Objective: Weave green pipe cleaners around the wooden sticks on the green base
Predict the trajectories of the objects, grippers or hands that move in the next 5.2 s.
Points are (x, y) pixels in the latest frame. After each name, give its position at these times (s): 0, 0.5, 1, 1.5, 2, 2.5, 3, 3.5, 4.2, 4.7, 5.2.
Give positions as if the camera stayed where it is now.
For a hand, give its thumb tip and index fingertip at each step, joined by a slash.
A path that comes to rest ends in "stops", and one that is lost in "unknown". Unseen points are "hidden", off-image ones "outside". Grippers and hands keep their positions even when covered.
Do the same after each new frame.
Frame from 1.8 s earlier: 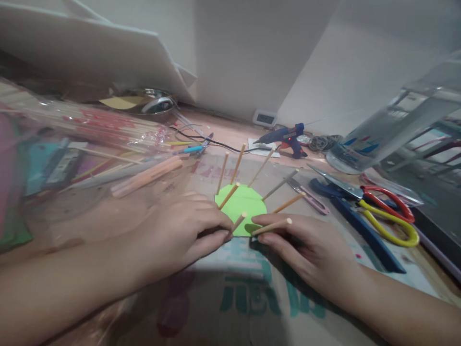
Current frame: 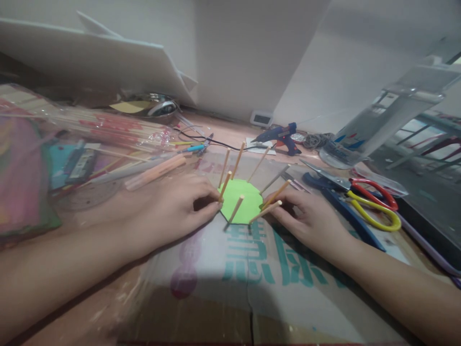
left hand: (217, 204)/(220, 205) (219, 187)/(222, 185) (219, 189)/(220, 188) (211, 213)/(218, 208) (216, 214)/(218, 213) (216, 211)/(217, 211) (216, 211)/(219, 211) (215, 211)/(219, 209) (218, 210)/(216, 212) (220, 211)/(218, 211) (221, 210)/(221, 209)
right hand: (269, 205)/(263, 206) (274, 190)/(269, 184) (271, 191)/(269, 190) (269, 211)/(266, 213) (269, 209)/(267, 214) (270, 210)/(268, 214) (271, 211)/(268, 210) (272, 208)/(269, 213) (258, 226)/(255, 226) stops

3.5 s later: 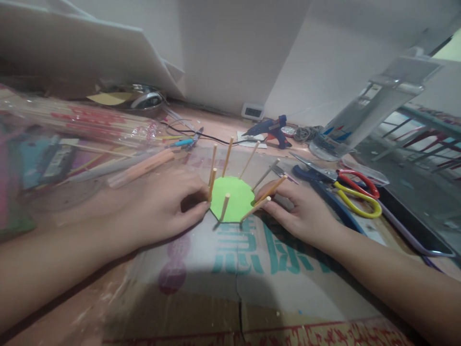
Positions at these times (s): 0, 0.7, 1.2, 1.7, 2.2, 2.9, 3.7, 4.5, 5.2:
green base with wooden sticks: (231, 198) (233, 198) (232, 198) (232, 198) (232, 199) (235, 203) (234, 204) (229, 209) (230, 203)
left hand: (205, 206)/(209, 204) (207, 205)/(206, 206) (209, 205)/(208, 206) (211, 204)/(210, 203) (208, 189)/(213, 180) (211, 194)/(211, 194) (213, 193)/(211, 195) (214, 184)/(213, 186) (200, 177)/(211, 177)
right hand: (261, 200)/(259, 205) (247, 219)/(245, 218) (247, 217)/(243, 222) (248, 219)/(246, 221) (277, 171)/(268, 168) (263, 178)/(252, 173) (261, 179)/(252, 174) (255, 183)/(245, 176) (287, 217)/(262, 196)

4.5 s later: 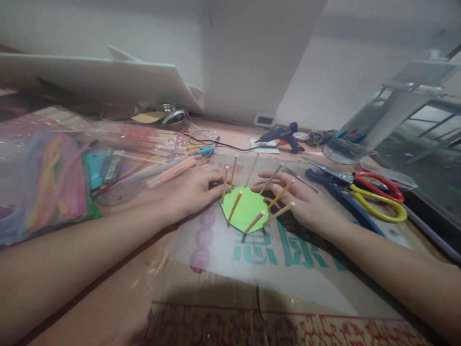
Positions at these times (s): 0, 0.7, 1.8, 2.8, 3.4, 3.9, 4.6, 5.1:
green base with wooden sticks: (245, 208) (246, 202) (249, 202) (250, 195) (250, 194) (250, 193) (244, 186) (247, 188)
left hand: (231, 186)/(230, 188) (221, 179)/(229, 180) (235, 215)/(237, 185) (227, 195)/(229, 171) (237, 207)/(235, 207) (235, 204)/(233, 205) (221, 185)/(219, 184) (233, 195)/(232, 198)
right hand: (268, 184)/(259, 179) (297, 211)/(274, 193) (268, 217)/(263, 222) (305, 208)/(306, 167) (293, 182)/(291, 186) (269, 203)/(265, 204) (283, 191)/(282, 184) (263, 200)/(258, 201)

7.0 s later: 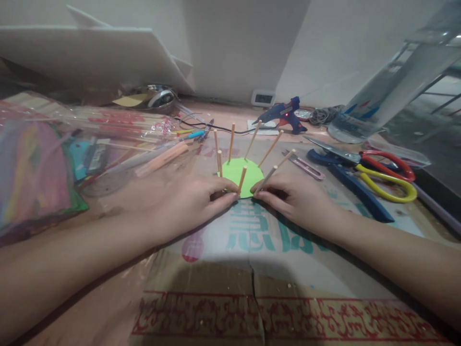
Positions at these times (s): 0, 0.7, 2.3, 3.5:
left hand: (235, 195)/(239, 196) (222, 207)/(215, 195) (250, 188)/(234, 189) (256, 167)/(245, 158)
right hand: (256, 194)/(251, 197) (261, 189)/(256, 194) (259, 190)/(255, 194) (270, 186)/(271, 186)

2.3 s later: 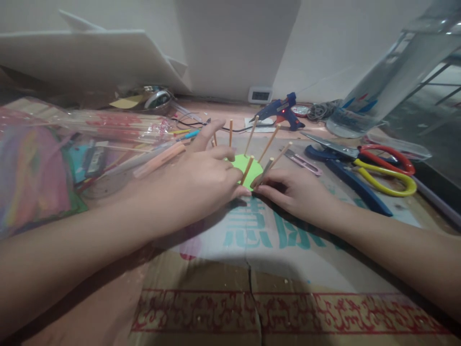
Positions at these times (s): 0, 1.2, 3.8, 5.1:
blue hot glue gun: (279, 108) (279, 108) (346, 200) (283, 219)
left hand: (246, 186)/(230, 187) (251, 164)/(240, 156) (232, 190)/(235, 180) (233, 189)/(236, 181)
right hand: (256, 188)/(252, 192) (266, 183)/(267, 183) (331, 203)/(313, 196) (284, 221)/(290, 223)

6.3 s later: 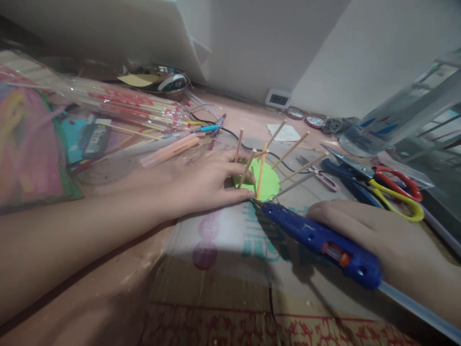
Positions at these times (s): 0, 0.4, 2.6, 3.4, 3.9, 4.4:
blue hot glue gun: (321, 241) (317, 243) (329, 251) (333, 251) (387, 255) outside
right hand: (316, 241)/(315, 241) (312, 240)/(313, 240) (334, 237)/(326, 241) (338, 239)/(330, 242) (358, 244)/(347, 233) (441, 94)/(385, 127)

